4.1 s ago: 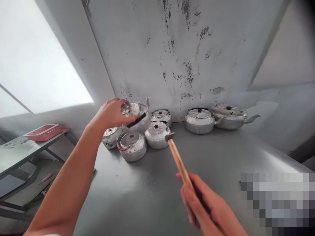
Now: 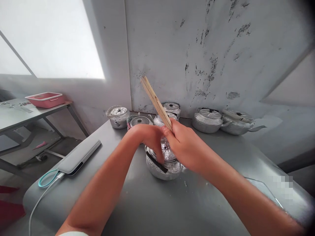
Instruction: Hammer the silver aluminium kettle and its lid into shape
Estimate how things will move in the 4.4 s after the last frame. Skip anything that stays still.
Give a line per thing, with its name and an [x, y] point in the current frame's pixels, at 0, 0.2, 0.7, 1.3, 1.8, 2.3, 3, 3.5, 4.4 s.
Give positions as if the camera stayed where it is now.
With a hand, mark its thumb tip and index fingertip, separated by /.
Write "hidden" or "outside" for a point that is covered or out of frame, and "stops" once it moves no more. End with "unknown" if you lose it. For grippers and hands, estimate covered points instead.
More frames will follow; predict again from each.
wooden-handled hammer: [162, 115] [164, 114] [180, 115] [200, 122] [225, 123] [250, 157] [235, 166] [242, 161] [233, 163]
aluminium kettle with black handle and strainer: hidden [164, 162] [165, 162] [164, 162] [166, 163] [166, 163] [166, 163] [170, 164] [139, 103]
dented aluminium kettle lid: hidden [167, 150] [169, 149] [168, 148] [170, 142] [169, 125] [200, 154] [206, 148] [199, 151]
right hand: [164, 127]/[166, 136] [165, 126]/[166, 134] [173, 127]/[176, 135] [186, 132]/[185, 141] [202, 127]/[202, 139] [220, 145]/[234, 168] [209, 154]/[214, 170] [214, 149]/[224, 162] [209, 153]/[223, 167]

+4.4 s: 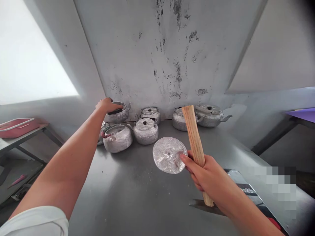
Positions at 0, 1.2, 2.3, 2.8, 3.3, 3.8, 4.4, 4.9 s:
wooden-handled hammer: [199, 161] [196, 164] [177, 175] [194, 163] [189, 165] [181, 173] [182, 171] [203, 158]
aluminium kettle with black handle and strainer: [116, 113] [124, 120] [120, 121] stops
dented aluminium kettle lid: [170, 155] [166, 156] [152, 165] [152, 158] [152, 157] [155, 162] [153, 159] [151, 175]
left hand: [125, 107]/[114, 101] [135, 108]/[124, 108] [153, 160]/[157, 160] [150, 154]/[153, 155] [151, 162]/[153, 151] [154, 165]/[157, 154] [152, 163]/[155, 156] [135, 177]/[151, 179]
right hand: [178, 155]/[192, 167] [173, 158]/[184, 168] [158, 168]/[169, 178] [176, 154]/[180, 164] [172, 157]/[172, 160] [162, 169]/[174, 174] [166, 162]/[172, 166] [185, 155]/[189, 168]

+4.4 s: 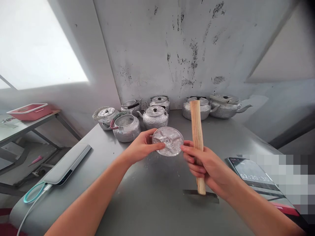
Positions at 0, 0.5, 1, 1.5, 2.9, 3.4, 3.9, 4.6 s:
wooden-handled hammer: [199, 153] [224, 141] [215, 143] [200, 159] hidden [188, 177] [191, 177] [189, 179]
dented aluminium kettle lid: [168, 142] [163, 159] [163, 160] [163, 160] [163, 161] [163, 164] stops
left hand: [167, 145]/[169, 139] [147, 159]/[163, 162] [166, 168]/[167, 146] [166, 167]/[168, 147] [171, 174]/[166, 152] [163, 166]/[163, 151] stops
right hand: [181, 145]/[187, 149] [202, 139]/[208, 150] [193, 132]/[189, 141] [192, 148]/[186, 140] unknown

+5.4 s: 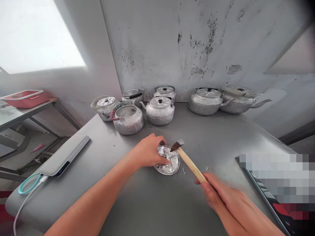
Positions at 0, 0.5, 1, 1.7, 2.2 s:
right hand: [203, 187]/[197, 192] [204, 185]/[198, 194] [206, 186]/[201, 187] [203, 180]/[199, 183] [202, 179]/[199, 185]

